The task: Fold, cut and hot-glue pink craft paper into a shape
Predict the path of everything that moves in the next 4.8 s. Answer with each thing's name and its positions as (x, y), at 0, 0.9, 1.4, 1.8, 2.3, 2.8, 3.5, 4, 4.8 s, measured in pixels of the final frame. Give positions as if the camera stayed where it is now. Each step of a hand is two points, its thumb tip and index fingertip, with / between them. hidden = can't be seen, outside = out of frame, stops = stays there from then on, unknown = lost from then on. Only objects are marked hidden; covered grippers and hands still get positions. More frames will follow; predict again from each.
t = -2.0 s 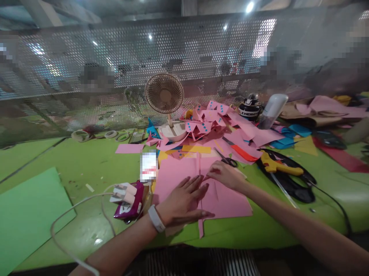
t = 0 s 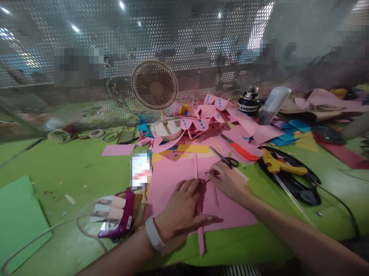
left hand: (220, 226)/(209, 186) (220, 226)/(208, 185) (221, 225)/(207, 185) (219, 220)/(207, 187) (220, 222)/(207, 189) (219, 221)/(208, 189) (206, 183)/(197, 182) (209, 182)/(201, 186) (209, 187)/(194, 188)

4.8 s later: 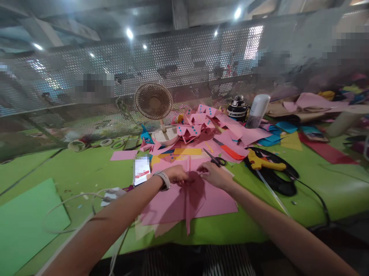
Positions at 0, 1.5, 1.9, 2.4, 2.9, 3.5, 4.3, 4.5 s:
folded pink paper piece: (190, 189) (193, 177) (187, 177) (181, 175) (180, 171) (179, 172) (184, 173) (185, 172)
left hand: (198, 183)/(185, 184) (198, 198)/(198, 190) (186, 194)/(188, 191) (182, 189)/(183, 185) (192, 199)/(188, 180) (190, 195)/(191, 182) (180, 184)/(181, 173) (183, 186)/(179, 173)
right hand: (201, 174)/(198, 172) (199, 172)/(198, 172) (203, 168)/(199, 163) (203, 167)/(201, 167) (203, 165)/(199, 166) (201, 167)/(199, 168) (209, 165)/(208, 163) (210, 164)/(209, 162)

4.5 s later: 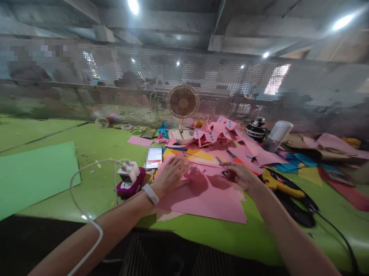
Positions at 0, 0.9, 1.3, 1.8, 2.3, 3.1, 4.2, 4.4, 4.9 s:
folded pink paper piece: (197, 168) (200, 182) (201, 182) (200, 182) stops
left hand: (193, 179)/(192, 167) (197, 189)/(192, 187) (192, 180)/(191, 184) (193, 178)/(190, 182) (194, 179)/(190, 182) (192, 182)/(190, 180) (203, 200)/(196, 186) (203, 198)/(194, 189) (204, 199)/(194, 193)
right hand: (223, 168)/(222, 165) (205, 183)/(204, 183) (207, 182)/(206, 181) (203, 179)/(206, 180) (198, 181)/(202, 183) stops

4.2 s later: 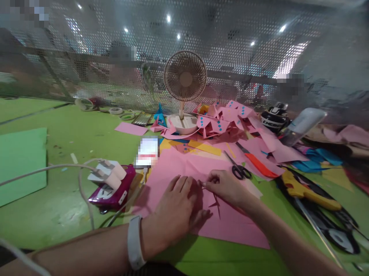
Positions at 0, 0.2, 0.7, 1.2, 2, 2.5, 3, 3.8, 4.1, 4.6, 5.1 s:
left hand: (211, 214)/(200, 191) (211, 212)/(197, 196) (212, 213)/(198, 202) (211, 211)/(198, 203) (212, 211)/(196, 205) (212, 211)/(196, 205) (201, 185)/(195, 186) (197, 182)/(197, 183) stops
right hand: (204, 183)/(207, 187) (204, 183)/(206, 187) (205, 184)/(207, 187) (204, 184)/(207, 186) (206, 186)/(207, 182) (211, 184)/(210, 181) (212, 184)/(211, 183) (209, 187)/(210, 183) (211, 186)/(209, 184) (209, 186)/(210, 182) (207, 187)/(209, 183)

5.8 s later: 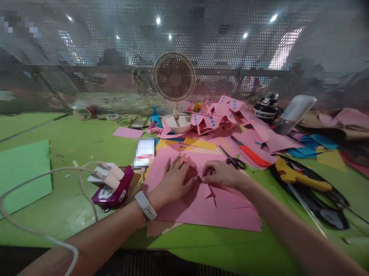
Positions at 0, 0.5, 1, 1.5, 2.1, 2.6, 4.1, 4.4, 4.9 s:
folded pink paper piece: (199, 179) (200, 179) (200, 178) (199, 178) (197, 179) (204, 175) (190, 154) (188, 160) (187, 163)
left hand: (196, 178)/(194, 162) (193, 181)/(193, 160) (197, 181)/(193, 160) (197, 185)/(190, 158) (189, 188)/(184, 159) (197, 159)/(192, 147) (187, 151)/(187, 155) (190, 153)/(185, 160) unknown
right hand: (203, 181)/(204, 178) (202, 182)/(204, 178) (206, 182)/(203, 179) (205, 181)/(204, 179) (205, 181)/(204, 178) (219, 184)/(214, 176) (204, 161)/(213, 172) (205, 163)/(202, 165) (200, 179)/(192, 175)

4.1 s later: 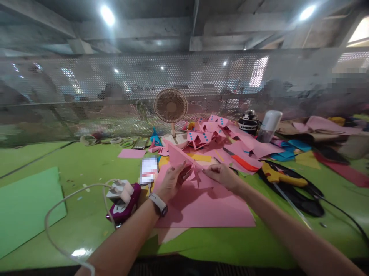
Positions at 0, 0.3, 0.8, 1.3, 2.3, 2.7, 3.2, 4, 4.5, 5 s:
folded pink paper piece: (190, 166) (189, 170) (188, 173) (184, 168) stops
right hand: (202, 170)/(211, 180) (203, 171)/(201, 174) (201, 186)/(194, 183) (198, 183)/(198, 186) (201, 170)/(204, 181) (199, 174)/(202, 183) (197, 175)/(202, 184) (197, 175)/(201, 185) (197, 175)/(199, 187) (198, 177)/(205, 189)

